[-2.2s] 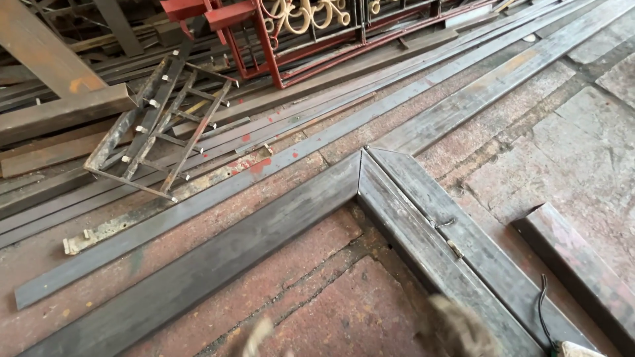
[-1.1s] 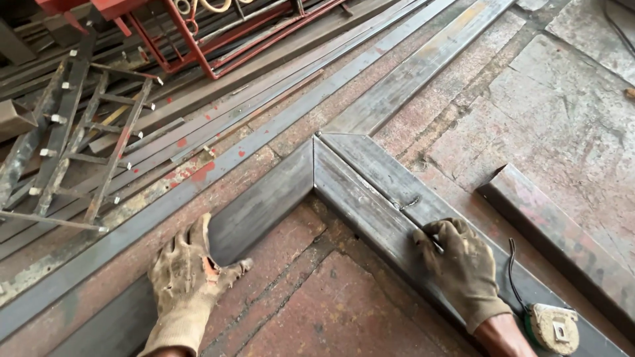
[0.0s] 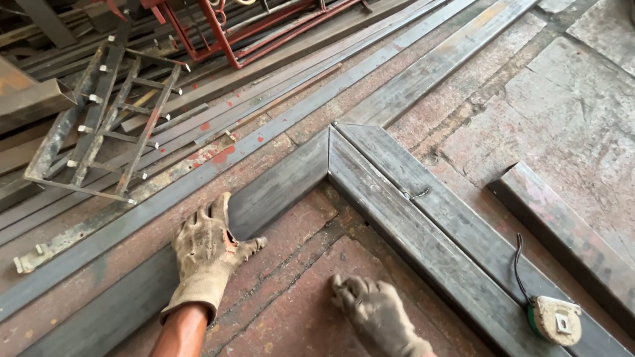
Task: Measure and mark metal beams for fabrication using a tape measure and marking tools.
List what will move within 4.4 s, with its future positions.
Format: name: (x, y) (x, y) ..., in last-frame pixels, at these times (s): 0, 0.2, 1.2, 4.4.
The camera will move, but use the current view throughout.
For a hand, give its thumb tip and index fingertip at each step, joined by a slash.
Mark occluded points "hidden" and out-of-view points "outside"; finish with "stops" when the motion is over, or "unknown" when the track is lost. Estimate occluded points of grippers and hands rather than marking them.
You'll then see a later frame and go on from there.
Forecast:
small white chalk piece: (335, 280) (337, 281) (347, 293) (344, 280)
left hand: (263, 246)/(222, 192) (266, 248)/(225, 193) (312, 271)/(279, 194) (314, 326)/(304, 343)
right hand: (361, 307)/(345, 292) (377, 284)/(362, 269) (353, 309)/(354, 291) (347, 294)/(349, 277)

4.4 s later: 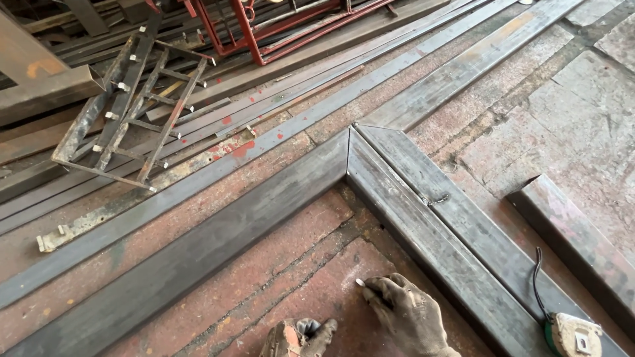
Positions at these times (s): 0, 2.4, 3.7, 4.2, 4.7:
right hand: (365, 296)/(366, 280) (380, 288)/(384, 271) (372, 289)/(374, 283) (378, 287)/(375, 279) (370, 296)/(371, 281)

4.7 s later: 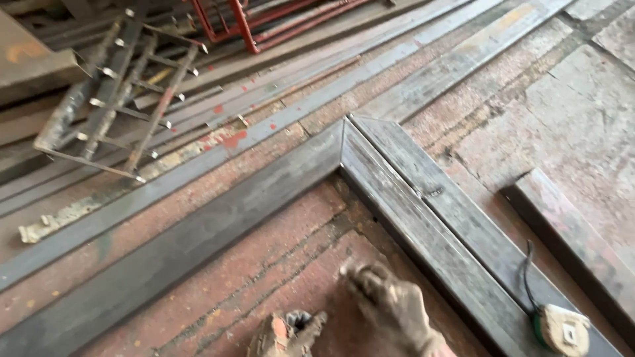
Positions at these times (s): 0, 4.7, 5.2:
small white chalk piece: (344, 270) (348, 248) (355, 247)
right hand: (356, 288)/(357, 274) (355, 263)/(355, 251) (358, 266)/(362, 254)

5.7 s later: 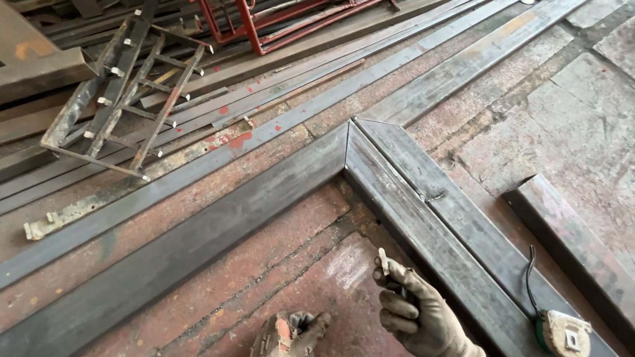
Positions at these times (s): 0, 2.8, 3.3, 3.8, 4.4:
small white chalk piece: (383, 261) (355, 238) (356, 261) (378, 263) (367, 266)
right hand: (406, 267)/(384, 272) (358, 250)/(363, 246) (370, 263)/(361, 269) (391, 278)/(379, 277) (376, 275)/(371, 261)

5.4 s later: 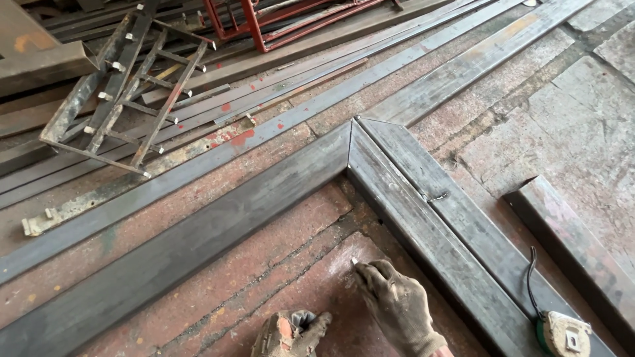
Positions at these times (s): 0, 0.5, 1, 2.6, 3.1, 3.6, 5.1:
small white chalk piece: (354, 262) (339, 267) (331, 273) (353, 255) (332, 275) (355, 264) (352, 263)
right hand: (358, 284)/(359, 268) (357, 282)/(355, 272) (346, 289)/(339, 276) (359, 273)/(365, 260) (353, 280)/(345, 269) (372, 272)/(372, 266) (360, 275)/(364, 269)

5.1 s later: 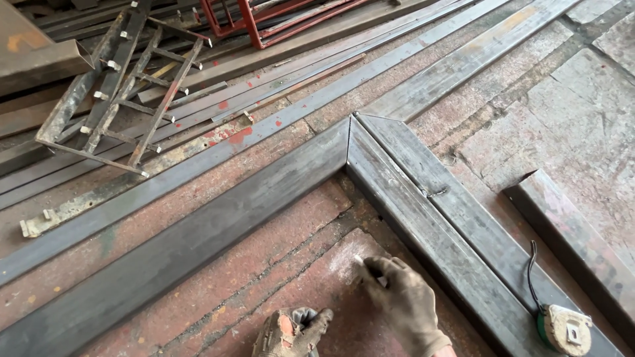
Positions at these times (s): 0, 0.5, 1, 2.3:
small white chalk piece: (358, 261) (405, 250) (387, 245) (371, 258)
right hand: (367, 272)/(371, 267) (428, 264)/(402, 260) (400, 277)/(402, 260) (371, 272)/(373, 252)

